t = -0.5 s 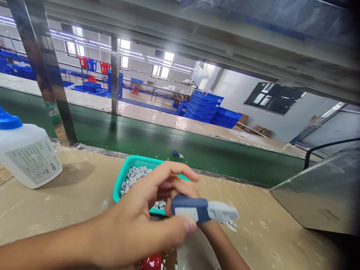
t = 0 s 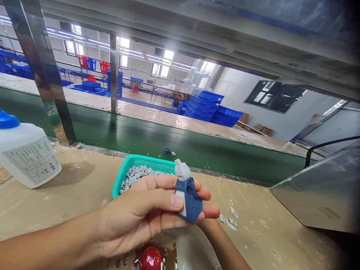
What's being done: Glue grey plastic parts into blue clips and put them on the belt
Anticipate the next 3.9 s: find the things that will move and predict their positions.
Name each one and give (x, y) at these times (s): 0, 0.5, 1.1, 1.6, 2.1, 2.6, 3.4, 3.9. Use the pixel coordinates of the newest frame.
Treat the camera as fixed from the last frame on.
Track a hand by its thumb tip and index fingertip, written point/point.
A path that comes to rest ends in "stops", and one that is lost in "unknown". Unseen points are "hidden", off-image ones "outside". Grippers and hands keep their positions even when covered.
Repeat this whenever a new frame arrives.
blue clip with grey tip: (187, 195) (169, 159) (120, 144) stops
blue clip with grey tip: (170, 152) (159, 150) (155, 149) (159, 145) (158, 175) (155, 173) (165, 202) (169, 226)
small grey plastic part: hidden hidden (203, 208) (196, 229) outside outside (184, 268) (188, 224)
left hand: (187, 198)/(205, 187) (172, 167)/(177, 155) (152, 148)/(158, 145) (160, 145)/(162, 146) (163, 175)/(163, 173) (162, 170)/(165, 171) (172, 215)/(169, 205) (181, 243)/(178, 228)

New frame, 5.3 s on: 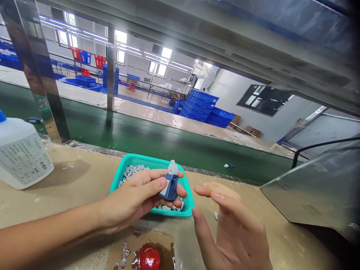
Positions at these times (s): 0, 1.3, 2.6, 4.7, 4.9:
blue clip with grey tip: (170, 182) (112, 139) (89, 132) hidden hidden
blue clip with grey tip: (229, 166) (229, 166) (229, 166) (229, 166) (187, 150)
left hand: (171, 178)/(185, 175) (116, 145)/(111, 129) (128, 158)/(133, 150) (164, 143)/(165, 136) (170, 151)/(169, 148)
right hand: (200, 210)/(215, 193) (172, 184)/(164, 186) (173, 179)/(171, 183) unknown

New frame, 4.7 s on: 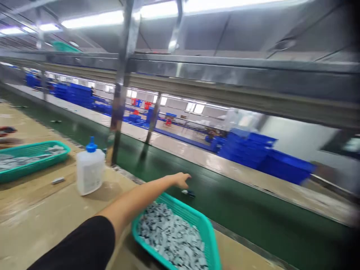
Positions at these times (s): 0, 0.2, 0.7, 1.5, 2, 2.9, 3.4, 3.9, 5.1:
blue clip with grey tip: (188, 193) (195, 197) (177, 193) (159, 224) (161, 238) outside outside (163, 228) (153, 183)
small grey plastic part: hidden outside outside outside outside outside outside (166, 230) hidden
left hand: (192, 187)/(193, 180) (198, 198)/(198, 194) (175, 194)/(184, 190) (159, 237)/(167, 226) (165, 245)/(170, 231) outside outside (169, 225)/(178, 213) (166, 183)/(170, 176)

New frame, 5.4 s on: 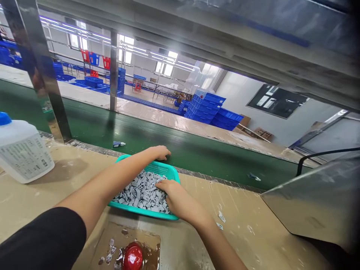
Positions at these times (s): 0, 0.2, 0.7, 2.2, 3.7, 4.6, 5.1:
blue clip with grey tip: (167, 157) (160, 160) (113, 181) (75, 199) (95, 190) (92, 200) (123, 199)
small grey plastic part: hidden hidden hidden (163, 245) (148, 265) (168, 189) (168, 188)
left hand: (169, 157)/(169, 155) (165, 156)/(164, 155) (148, 173)/(154, 158) (139, 166)/(143, 155) (140, 164)/(145, 161) (153, 191)/(157, 183) (154, 189)/(155, 182)
right hand: (171, 197)/(156, 192) (167, 196)/(156, 194) (163, 196)/(155, 196) (164, 252)/(161, 241) (158, 266)/outside (169, 193)/(170, 187) (168, 190)/(170, 185)

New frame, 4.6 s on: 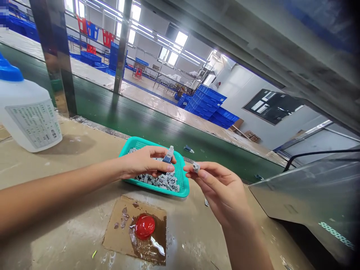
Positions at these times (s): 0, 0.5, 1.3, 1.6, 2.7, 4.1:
blue clip with grey tip: (169, 157) (174, 164) (172, 157) (167, 150) (123, 121) (104, 119)
blue clip with grey tip: (189, 149) (189, 149) (189, 149) (189, 149) (189, 149) (169, 164)
small grey plastic part: (196, 167) (190, 167) (175, 160) hidden hidden hidden
left hand: (177, 169)/(178, 163) (174, 168)/(174, 162) (177, 162)/(182, 157) (170, 150)/(175, 150) (123, 123)/(125, 113) (168, 166)/(175, 158)
right hand: (198, 170)/(196, 166) (192, 169)/(191, 165) (177, 175)/(173, 163) (184, 172)/(185, 157) (187, 180)/(177, 183) (174, 235)/(167, 234)

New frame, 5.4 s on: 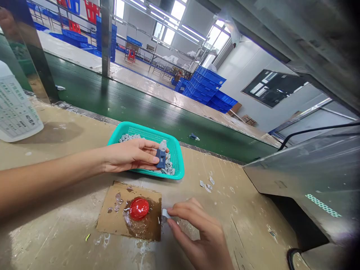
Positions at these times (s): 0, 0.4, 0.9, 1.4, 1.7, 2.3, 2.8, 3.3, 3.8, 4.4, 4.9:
blue clip with grey tip: (161, 155) (159, 160) (162, 173) (156, 139) hidden (122, 93) (106, 91) (85, 88) (85, 88) (85, 88) hidden
blue clip with grey tip: (194, 137) (194, 137) (194, 137) (194, 137) (194, 137) (194, 137) (194, 137) (161, 99) (154, 118) (143, 125) (145, 129)
small grey plastic part: (166, 214) (164, 216) (173, 173) (167, 150) hidden hidden hidden hidden hidden hidden hidden
small grey plastic part: hidden hidden hidden hidden hidden hidden hidden (170, 155) (185, 189) (173, 207) (177, 206)
left hand: (162, 160)/(169, 151) (162, 167)/(162, 157) (166, 181)/(159, 168) (170, 151)/(169, 152) (155, 130)/(162, 131) (131, 109)/(127, 104) (135, 101)/(137, 85) (159, 107)/(157, 109) (155, 124)/(154, 122) (151, 127)/(149, 124) (151, 128)/(150, 126)
right hand: (171, 217)/(164, 215) (174, 217)/(167, 217) (177, 179)/(174, 175) (163, 176)/(159, 156) (179, 147)/(177, 134) (166, 159)/(156, 157) (170, 161)/(160, 160) (175, 156)/(167, 154) (186, 186)/(187, 190) (175, 207)/(174, 205) (177, 208)/(175, 206)

